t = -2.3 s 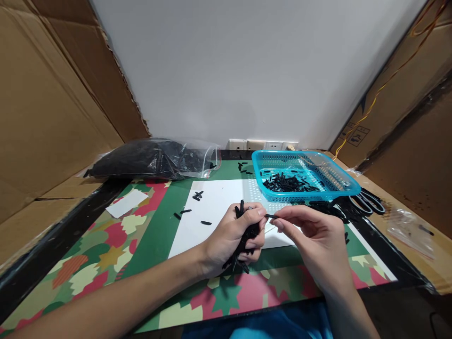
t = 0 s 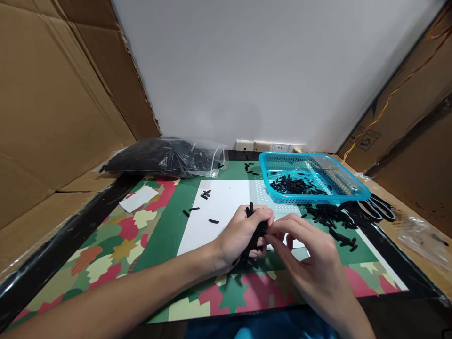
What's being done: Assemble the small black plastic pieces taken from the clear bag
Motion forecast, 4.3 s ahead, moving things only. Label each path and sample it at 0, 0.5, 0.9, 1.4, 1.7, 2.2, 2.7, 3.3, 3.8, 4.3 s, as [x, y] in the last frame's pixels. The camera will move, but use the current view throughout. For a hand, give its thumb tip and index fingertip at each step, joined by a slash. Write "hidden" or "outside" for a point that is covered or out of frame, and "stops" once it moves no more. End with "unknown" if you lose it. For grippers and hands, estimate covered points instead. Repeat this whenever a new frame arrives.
right hand: [273, 235]/[268, 244] [290, 229]/[286, 229] [296, 230]/[292, 227] [289, 220]/[288, 217] [290, 219]/[289, 218] [289, 219]/[289, 222] [289, 222]/[291, 217] [289, 219]/[286, 220] stops

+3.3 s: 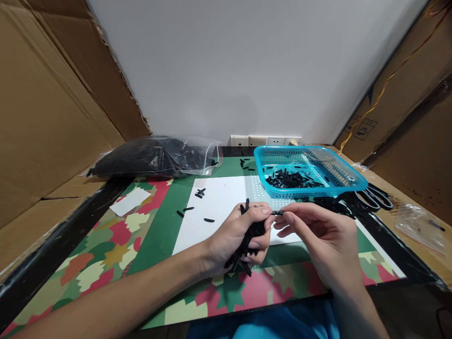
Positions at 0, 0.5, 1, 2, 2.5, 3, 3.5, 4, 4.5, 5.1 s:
small black plastic piece: [278, 213] [277, 213] [277, 214] [277, 212] [277, 213] [283, 200] hidden hidden hidden hidden
left hand: [274, 208]/[266, 227] [274, 209]/[266, 228] [273, 209]/[266, 228] [271, 208]/[266, 227] [273, 208]/[266, 227] [269, 203]/[265, 223] [266, 195]/[264, 218] [270, 200]/[262, 222] [270, 205]/[264, 223] [271, 201]/[262, 217]
right hand: [284, 215]/[281, 217] [284, 216]/[280, 219] [285, 216]/[279, 219] [283, 219]/[279, 220] [283, 219]/[279, 220] [296, 204]/[290, 202] [266, 220]/[262, 224] [267, 225]/[265, 237] [284, 212]/[280, 219] [279, 217]/[277, 217]

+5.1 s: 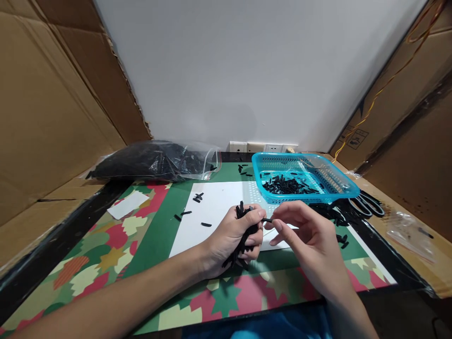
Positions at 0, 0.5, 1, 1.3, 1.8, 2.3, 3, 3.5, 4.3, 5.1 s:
left hand: [267, 207]/[258, 222] [267, 207]/[259, 224] [267, 208]/[260, 227] [267, 210]/[260, 228] [269, 210]/[261, 227] [269, 210]/[262, 228] [271, 212]/[261, 230] [269, 211]/[261, 229] [271, 212]/[261, 231] [275, 215]/[263, 235]
right hand: [274, 222]/[273, 222] [276, 220]/[274, 225] [276, 219]/[274, 223] [276, 219]/[275, 223] [278, 223]/[277, 220] [279, 221]/[276, 223] [278, 220]/[275, 223] [278, 222]/[280, 220] [278, 224]/[281, 222] [287, 221]/[278, 227]

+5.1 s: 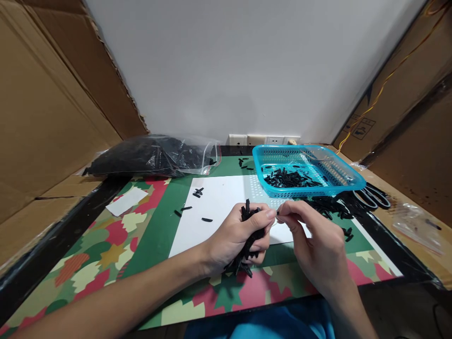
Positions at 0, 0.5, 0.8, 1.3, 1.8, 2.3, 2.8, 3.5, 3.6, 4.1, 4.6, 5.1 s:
left hand: [277, 209]/[265, 231] [277, 208]/[263, 228] [278, 210]/[265, 233] [280, 213]/[265, 237] [282, 221]/[263, 242] [280, 217]/[261, 239] [279, 215]/[260, 236] [277, 213]/[265, 236] [277, 212]/[265, 235] stops
right hand: [289, 215]/[281, 222] [290, 215]/[289, 215] [285, 219]/[285, 216] [290, 221]/[283, 222] [285, 222]/[285, 229] [296, 218]/[296, 223] [298, 210]/[291, 215] [286, 222]/[289, 223] [286, 220]/[290, 217] [283, 218]/[284, 213] [282, 218]/[284, 216] [282, 219]/[283, 217]

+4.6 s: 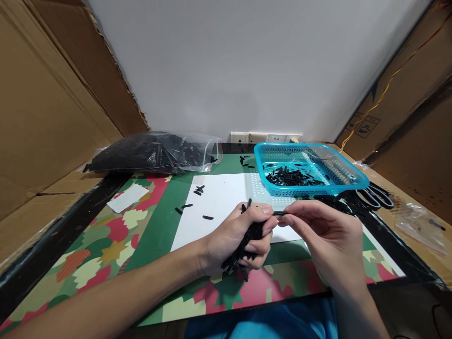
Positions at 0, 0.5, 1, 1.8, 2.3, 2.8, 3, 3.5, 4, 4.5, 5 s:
small black plastic piece: [279, 213] [279, 214] [280, 213] [281, 226] [279, 219] [282, 221] [281, 221] [281, 222] [281, 223] hidden hidden
left hand: [276, 209]/[264, 231] [276, 209]/[264, 231] [278, 208]/[264, 230] [287, 227]/[265, 238] [278, 211]/[263, 232] [279, 214]/[265, 236] [279, 214]/[265, 235] [280, 216]/[265, 235] [278, 216]/[265, 236] [264, 206]/[258, 220] [269, 203]/[257, 213]
right hand: [284, 217]/[285, 214] [284, 217]/[285, 216] [284, 217]/[285, 215] [282, 232]/[281, 234] [283, 221]/[279, 214] [288, 218]/[283, 209] [288, 219]/[286, 208] [286, 219]/[285, 212] [286, 220]/[286, 216] [299, 188]/[299, 180] [262, 222]/[259, 232]

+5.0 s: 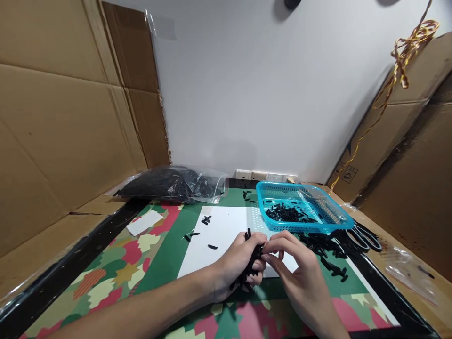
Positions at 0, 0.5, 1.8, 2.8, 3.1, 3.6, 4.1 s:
left hand: [273, 234]/[263, 244] [274, 234]/[266, 254] stops
right hand: [267, 250]/[264, 259] [283, 242]/[280, 245] [284, 242]/[280, 243] [285, 240]/[279, 242] [284, 241]/[278, 244] [284, 241]/[278, 243] [283, 242]/[278, 240]

